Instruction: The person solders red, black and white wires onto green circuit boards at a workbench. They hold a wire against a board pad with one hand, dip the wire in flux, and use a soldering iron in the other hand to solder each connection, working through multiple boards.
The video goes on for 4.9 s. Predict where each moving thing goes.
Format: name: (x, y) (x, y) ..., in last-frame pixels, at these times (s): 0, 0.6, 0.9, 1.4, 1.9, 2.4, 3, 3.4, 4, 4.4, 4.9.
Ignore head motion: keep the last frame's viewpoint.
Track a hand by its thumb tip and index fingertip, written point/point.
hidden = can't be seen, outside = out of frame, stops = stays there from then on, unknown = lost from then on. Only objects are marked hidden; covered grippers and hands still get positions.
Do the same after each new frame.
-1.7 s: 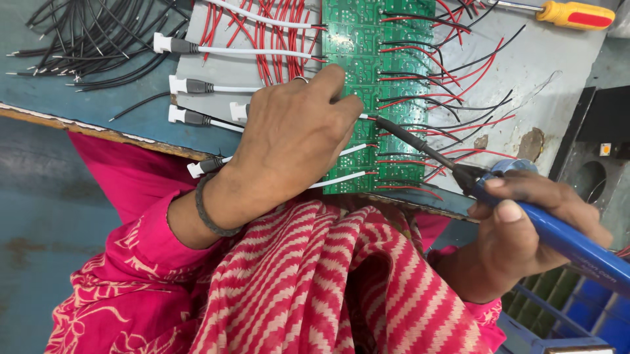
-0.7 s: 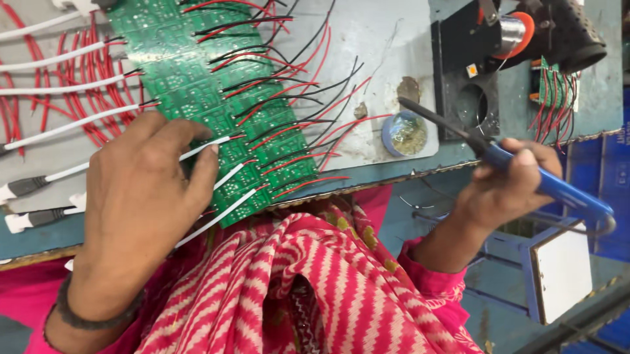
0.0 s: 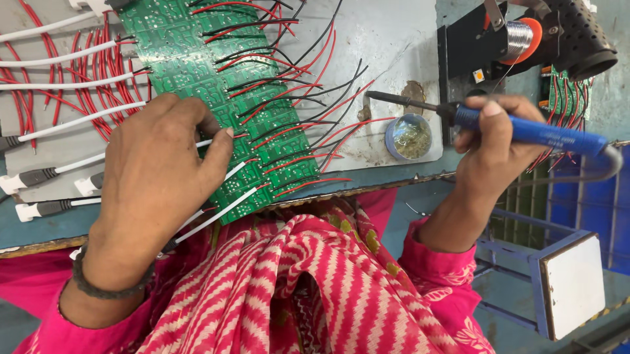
blue soldering iron: (482, 120) (491, 108) (487, 105) (483, 106) (520, 128) (496, 139) (400, 132) (390, 132) (385, 139) (396, 139) (390, 138)
white cable with grey connector: (96, 182) (98, 182) (99, 182) (99, 184) (97, 177) (108, 163) (122, 160) (123, 154) (123, 158) stops
left hand: (227, 135)/(207, 133) (227, 133)/(208, 133) (227, 133)/(208, 135) (228, 134)/(209, 132) (224, 131)/(206, 131) (230, 125)/(211, 124) (238, 122)/(217, 120) (236, 118)/(217, 115) (237, 122)/(216, 119) stops
right hand: (496, 107)/(482, 112) (505, 90)/(488, 98) (498, 88)/(484, 91) (486, 89)/(474, 94) (564, 115)/(538, 120) (543, 133)/(515, 140) (424, 120)/(421, 115) (410, 120)/(405, 119) (399, 125)/(395, 123) (415, 127)/(417, 117) (402, 124)/(398, 119)

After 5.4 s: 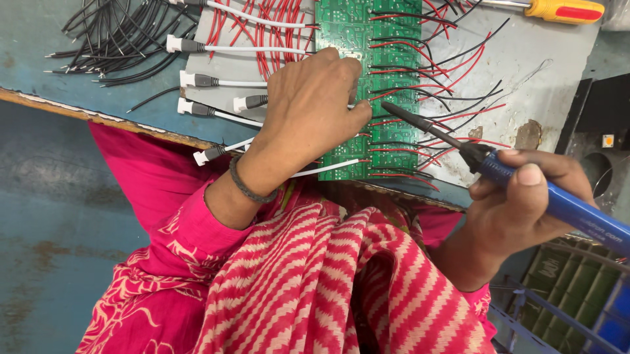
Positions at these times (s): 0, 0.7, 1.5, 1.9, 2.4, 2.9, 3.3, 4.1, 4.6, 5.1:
blue soldering iron: (506, 175) (566, 187) (565, 207) (556, 208) (568, 207) (567, 202) (621, 223) (524, 180) (506, 177) (516, 182)
white cable with grey connector: (256, 101) (257, 102) (241, 110) (242, 109) (242, 108) (243, 108) (245, 108) (261, 97) stops
left hand: (360, 104)/(340, 96) (361, 104)/(341, 97) (351, 116)/(325, 108) (352, 116)/(325, 108) (353, 116)/(327, 106) (355, 115)/(328, 106) (355, 114)/(328, 105) (358, 103)/(344, 94) stops
right hand: (535, 171)/(528, 165) (629, 209)/(605, 195) (574, 194)/(567, 189) (564, 197)/(557, 190) (579, 197)/(573, 193) (580, 190)/(574, 187) outside (560, 182)/(546, 176) (528, 173)/(533, 165) (541, 177)/(557, 171)

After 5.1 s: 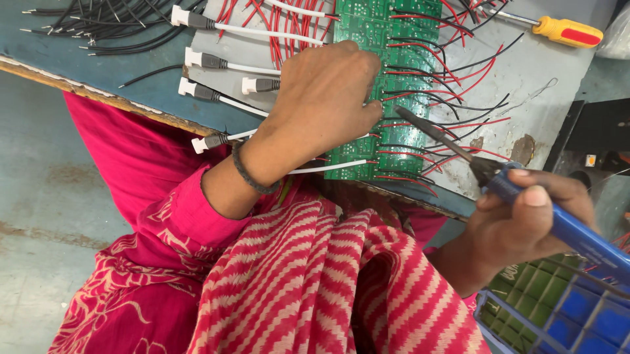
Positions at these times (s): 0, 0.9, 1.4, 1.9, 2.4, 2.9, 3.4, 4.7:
blue soldering iron: (516, 194) (506, 186) (517, 181) (511, 181) (525, 188) (519, 183) (512, 186) (523, 190)
white cable with grey connector: (268, 85) (273, 75) (275, 72) (281, 65) stops
right hand: (542, 190)/(555, 186) (525, 178)/(550, 177) (547, 177)/(552, 171) (541, 175)/(549, 171) (561, 185)/(558, 179) (549, 181)/(559, 173) (539, 178)/(552, 171) (547, 186)/(557, 178)

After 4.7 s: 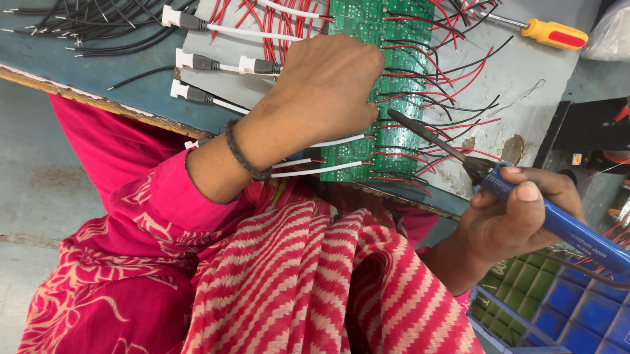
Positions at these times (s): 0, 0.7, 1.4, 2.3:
blue soldering iron: (512, 191) (522, 199) (547, 254) (520, 229)
white cable with grey connector: (272, 67) (267, 68) (287, 81) (287, 81)
left hand: (361, 103)/(353, 83) (354, 104)/(344, 92) (110, 128)/(90, 141) (111, 97)/(61, 70)
right hand: (534, 187)/(543, 180) (563, 239)/(553, 198) (556, 291)/(526, 251) (537, 277)/(540, 234)

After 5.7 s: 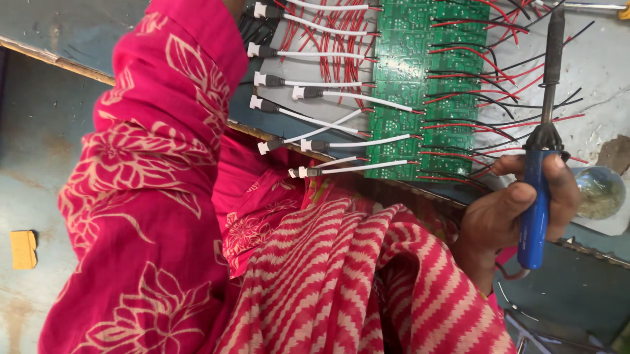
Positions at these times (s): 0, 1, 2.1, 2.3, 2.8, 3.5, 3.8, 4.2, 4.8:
blue soldering iron: (541, 152) (568, 172) (553, 230) (568, 230) (556, 239) (567, 245) outside outside outside
white cable with grey connector: hidden outside (431, 198) (439, 206) (416, 188) (423, 186) (428, 186) (513, 204) (466, 173)
small round blue flux tin: (596, 193) (596, 193) (596, 193) (596, 193) (596, 193) (596, 193) (596, 193) (570, 200) (549, 227)
right hand: (525, 197)/(558, 164) (508, 206)/(551, 191) (447, 230)/(534, 254) (449, 235)/(549, 257) (444, 234)/(532, 262) (449, 235)/(524, 266) (501, 212)/(614, 255) (503, 193)/(616, 228) (467, 223)/(602, 265)

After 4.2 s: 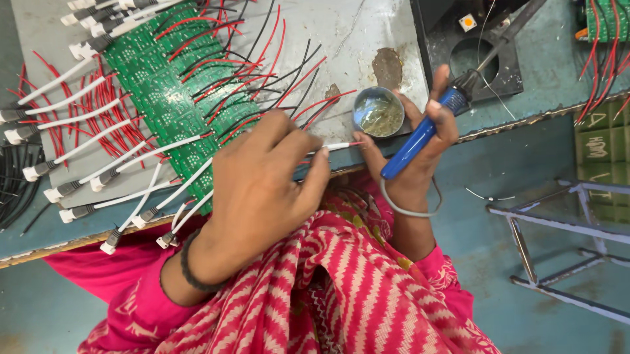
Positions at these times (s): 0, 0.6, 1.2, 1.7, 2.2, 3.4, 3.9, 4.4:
blue soldering iron: (459, 96) (454, 117) (448, 113) (472, 89) (468, 96) (442, 111) (482, 192) (529, 289)
white cable with grey connector: (330, 148) (286, 145) (284, 137) (264, 137) (187, 119) (163, 116) (122, 113) (152, 99)
small round blue flux tin: (378, 112) (358, 149) (357, 148) (382, 124) (369, 109) stops
left hand: (324, 154)/(314, 150) (332, 153)/(325, 142) (331, 150)/(327, 137) (309, 139)/(300, 130) (200, 123)/(184, 112) (175, 118)/(163, 112) (142, 126)/(139, 111) (143, 124)/(140, 112)
right hand: (355, 134)/(428, 109) (338, 179)/(424, 149) (335, 180)/(415, 148) (369, 145)/(445, 120) (386, 129)/(455, 98) (406, 195)/(455, 152) outside/(509, 299) (492, 311)/(525, 208)

